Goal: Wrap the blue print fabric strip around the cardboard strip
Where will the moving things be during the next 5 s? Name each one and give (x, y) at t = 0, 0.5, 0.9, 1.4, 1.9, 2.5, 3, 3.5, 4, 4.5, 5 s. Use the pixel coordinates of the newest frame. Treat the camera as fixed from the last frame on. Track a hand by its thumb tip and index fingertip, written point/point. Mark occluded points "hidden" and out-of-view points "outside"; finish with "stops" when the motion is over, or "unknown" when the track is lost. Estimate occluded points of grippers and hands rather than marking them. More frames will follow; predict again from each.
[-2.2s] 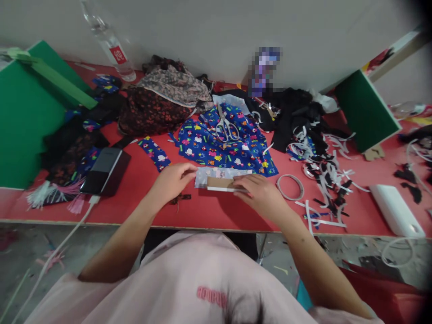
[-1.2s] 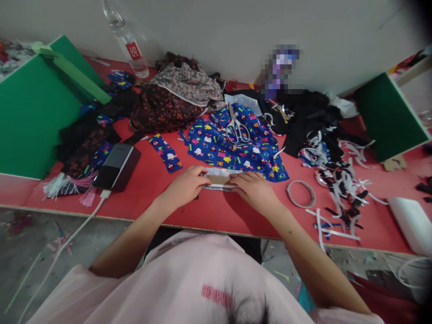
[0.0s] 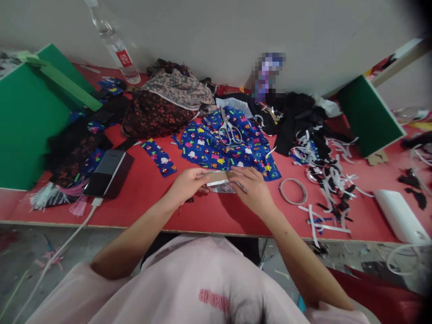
brown cardboard strip: (219, 178) (224, 179) (222, 179) (221, 181) (222, 181) (222, 182) (221, 184) stops
left hand: (211, 178)/(215, 175) (211, 178)/(216, 175) (212, 181)/(219, 179) (213, 182)/(220, 181) (213, 183)/(220, 181) (214, 183)/(221, 180) (215, 184)/(220, 181) (213, 184)/(219, 182) (215, 185)/(220, 182) stops
right hand: (232, 182)/(228, 182) (215, 186)/(211, 188) (214, 189)/(212, 190) (215, 191)/(212, 192) (216, 192)/(213, 193) (216, 191)/(213, 193) (217, 193)/(214, 196) (217, 198)/(209, 203) (219, 197)/(211, 201) (218, 197)/(211, 202) (220, 199)/(220, 196)

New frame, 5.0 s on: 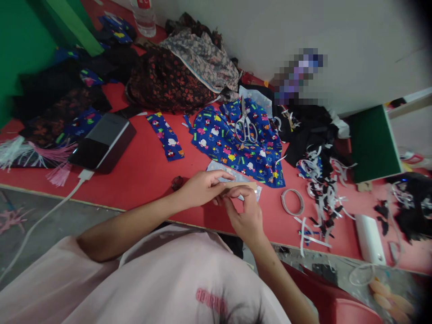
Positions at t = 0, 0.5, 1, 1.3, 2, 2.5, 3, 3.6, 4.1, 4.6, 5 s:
brown cardboard strip: (238, 185) (233, 183) (253, 167) (240, 155) (236, 150) stops
white tape backing strip: hidden hidden (257, 171) (246, 157) (242, 152) stops
left hand: (229, 184)/(234, 181) (227, 186)/(235, 180) (233, 184)/(226, 184) (233, 183)/(229, 191) (232, 178)/(229, 190) (231, 178)/(227, 190) stops
right hand: (229, 198)/(232, 197) (226, 193)/(233, 192) (240, 187)/(243, 185) (240, 183)/(239, 180) (235, 183)/(233, 181) stops

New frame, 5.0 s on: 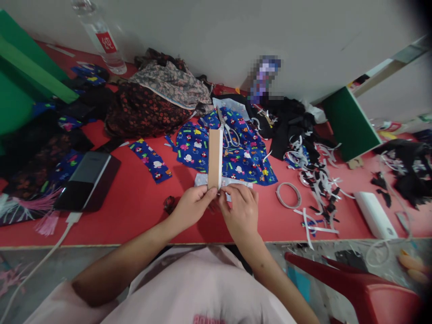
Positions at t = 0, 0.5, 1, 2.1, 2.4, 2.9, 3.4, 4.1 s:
brown cardboard strip: (215, 160) (214, 160) (216, 162) (225, 170) (228, 164) (212, 172) (208, 166) (190, 168)
metal scissors: (227, 131) (227, 131) (227, 131) (227, 131) (227, 131) (227, 131) (227, 131) (239, 129)
left hand: (218, 189)/(216, 201) (219, 189)/(216, 203) (219, 193)/(208, 208) (219, 192)/(223, 202) (225, 193)/(227, 204) (225, 188)/(220, 188) (223, 175)/(218, 178) (209, 169)/(209, 170)
right hand: (223, 192)/(221, 191) (223, 191)/(222, 191) (223, 193)/(223, 195) (304, 169)/(301, 161) (226, 186)/(231, 164) (253, 182)/(248, 175) (276, 156)/(270, 154) (231, 130)/(233, 127)

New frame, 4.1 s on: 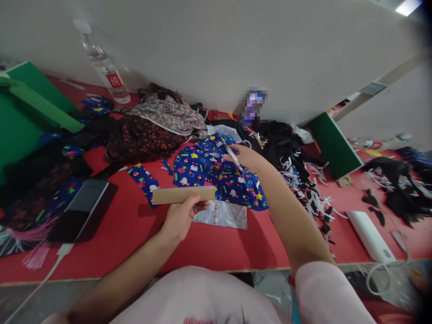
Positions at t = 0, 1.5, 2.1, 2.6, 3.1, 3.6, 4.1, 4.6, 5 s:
brown cardboard strip: (184, 194) (189, 194) (189, 194) (190, 195) (217, 194) (254, 190) (223, 196) (214, 202) (211, 203)
metal scissors: (231, 154) (228, 216) (228, 215) (230, 216) (253, 223) (287, 225) (299, 195) (286, 194) (283, 199)
left hand: (202, 195)/(202, 195) (210, 190)/(214, 189) (210, 191)/(214, 191) (211, 191)/(214, 192) (241, 195)/(240, 195) (275, 197)/(273, 196) (246, 201)/(242, 198) (237, 210)/(233, 208) (235, 211)/(231, 210)
right hand: (223, 155)/(225, 151) (240, 222)/(216, 221) (241, 224)/(217, 224) (237, 223)/(222, 233) (254, 223)/(242, 235) (282, 223)/(270, 234) (283, 195)/(297, 190) (280, 183)/(282, 174) (266, 165)/(266, 162)

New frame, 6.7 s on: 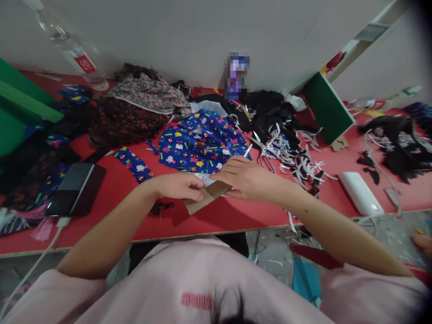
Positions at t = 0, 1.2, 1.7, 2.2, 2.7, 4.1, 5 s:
brown cardboard strip: (209, 195) (204, 184) (207, 185) stops
left hand: (201, 198)/(197, 202) (190, 189)/(194, 180) (190, 188)/(193, 178) (189, 186)/(193, 178) (189, 189)/(193, 179) (196, 187)/(206, 189) (201, 186)/(201, 190)
right hand: (225, 192)/(210, 183) (215, 193)/(214, 180) (222, 193)/(222, 181) (222, 192)/(222, 183) (223, 192)/(222, 182) (213, 195)/(211, 196) (208, 191)/(212, 187)

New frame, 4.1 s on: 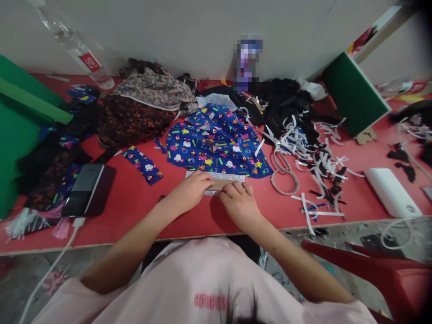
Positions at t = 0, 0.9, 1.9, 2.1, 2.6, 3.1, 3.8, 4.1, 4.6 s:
brown cardboard strip: (219, 184) (218, 183) (216, 182) (215, 181) (203, 182) (204, 181) (216, 184) stops
blue print fabric strip with pale reverse: (216, 184) (215, 182) (215, 181) (214, 180) (202, 183) (203, 183) (214, 185) stops
left hand: (206, 187)/(216, 189) (211, 186)/(211, 190) (211, 185)/(209, 190) (212, 184)/(212, 188) (195, 190)/(190, 186) (193, 184)/(187, 184) (209, 199)/(213, 186) (206, 198)/(213, 186) (205, 199)/(213, 186)
right hand: (224, 195)/(221, 196) (219, 191)/(223, 187) (218, 187)/(225, 187) (215, 185)/(222, 184) (215, 186)/(221, 185) (215, 186)/(221, 185) (230, 180)/(227, 181) (233, 194)/(235, 189) (234, 186)/(235, 189)

